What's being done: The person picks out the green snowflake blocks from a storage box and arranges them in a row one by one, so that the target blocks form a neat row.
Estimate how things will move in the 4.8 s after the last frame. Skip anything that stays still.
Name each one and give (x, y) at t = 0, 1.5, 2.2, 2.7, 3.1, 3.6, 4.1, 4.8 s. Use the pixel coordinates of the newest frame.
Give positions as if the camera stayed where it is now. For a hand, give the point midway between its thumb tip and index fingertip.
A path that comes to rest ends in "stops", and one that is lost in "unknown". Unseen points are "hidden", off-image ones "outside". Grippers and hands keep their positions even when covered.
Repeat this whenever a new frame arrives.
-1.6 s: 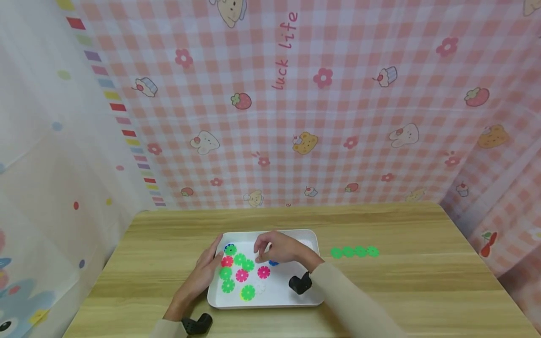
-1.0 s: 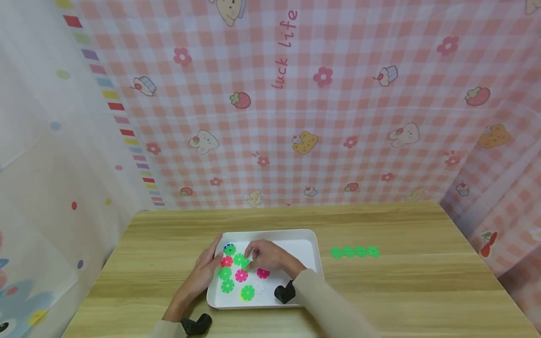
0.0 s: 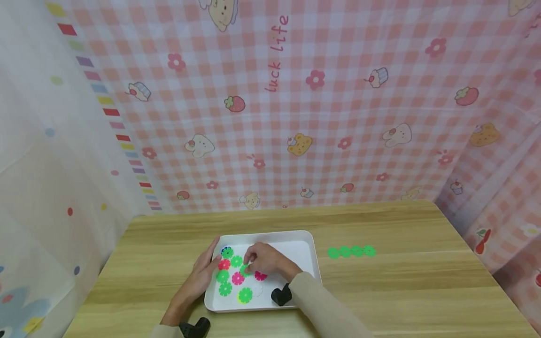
green snowflake block: (244, 269) (253, 260) (276, 245) (305, 239) (334, 237) (368, 240) (379, 246) (380, 248)
right hand: (245, 265) (252, 253) (275, 239) (303, 232) (331, 231) (364, 232) (375, 239) (376, 242)

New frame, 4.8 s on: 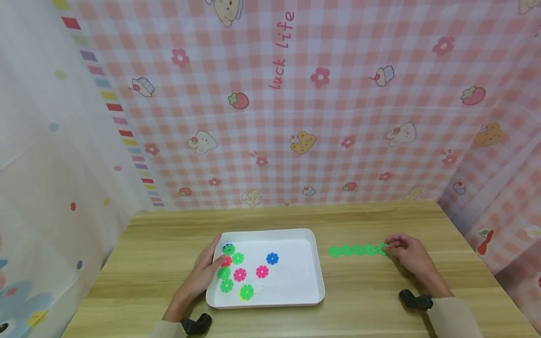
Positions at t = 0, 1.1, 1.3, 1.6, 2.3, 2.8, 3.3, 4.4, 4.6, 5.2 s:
right hand: (377, 241) (373, 237) (361, 235) (340, 234) (284, 247) (253, 262) (244, 277) (246, 285) (247, 282) (247, 277)

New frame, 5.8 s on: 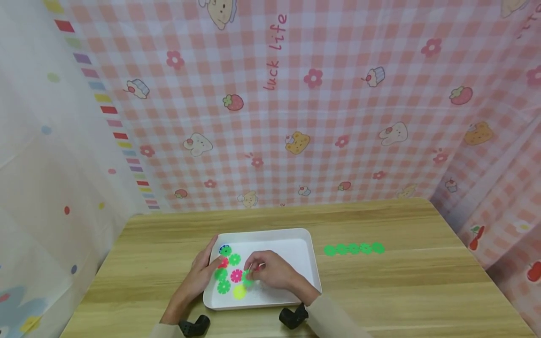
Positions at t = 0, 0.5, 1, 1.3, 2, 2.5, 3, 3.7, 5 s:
green snowflake block: (249, 278) (264, 263) (288, 251) (307, 246) (361, 244) (383, 245) (389, 245) (390, 245) hidden
right hand: (247, 270) (263, 256) (286, 244) (304, 239) (355, 235) (377, 235) (383, 236) (383, 237) (363, 223)

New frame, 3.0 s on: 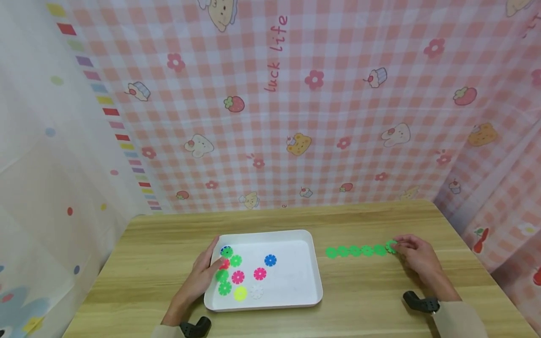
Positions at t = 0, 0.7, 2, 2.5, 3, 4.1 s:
right hand: (385, 238) (385, 239) (365, 225) (319, 216) (277, 228) (236, 254)

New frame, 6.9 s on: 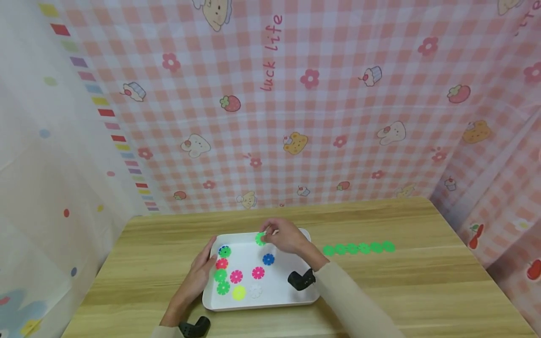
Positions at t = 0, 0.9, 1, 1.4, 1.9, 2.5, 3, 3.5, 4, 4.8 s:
green snowflake block: (261, 238) (311, 225) (318, 224) (352, 223) (388, 228) (402, 240) (401, 243) stops
right hand: (260, 233) (309, 220) (316, 219) (348, 216) (383, 221) (397, 233) (395, 236) (396, 237) (395, 233) (342, 214)

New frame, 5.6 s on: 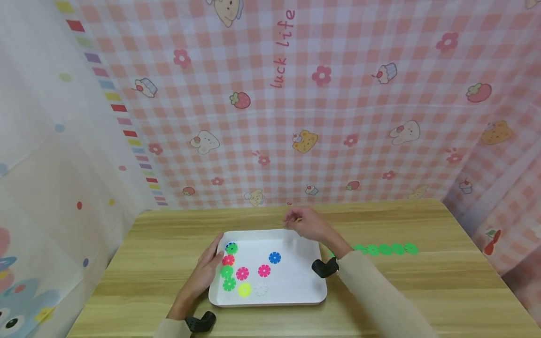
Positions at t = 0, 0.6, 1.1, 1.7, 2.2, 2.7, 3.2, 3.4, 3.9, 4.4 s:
green snowflake block: (232, 249) (232, 249) (232, 249) (231, 248) (232, 249) (232, 251) (234, 254) (235, 254) (241, 254) (257, 246)
right hand: (282, 221) (251, 240) (238, 245) (234, 243) (234, 244) (235, 246) (237, 249) (238, 249) (242, 247) (257, 239)

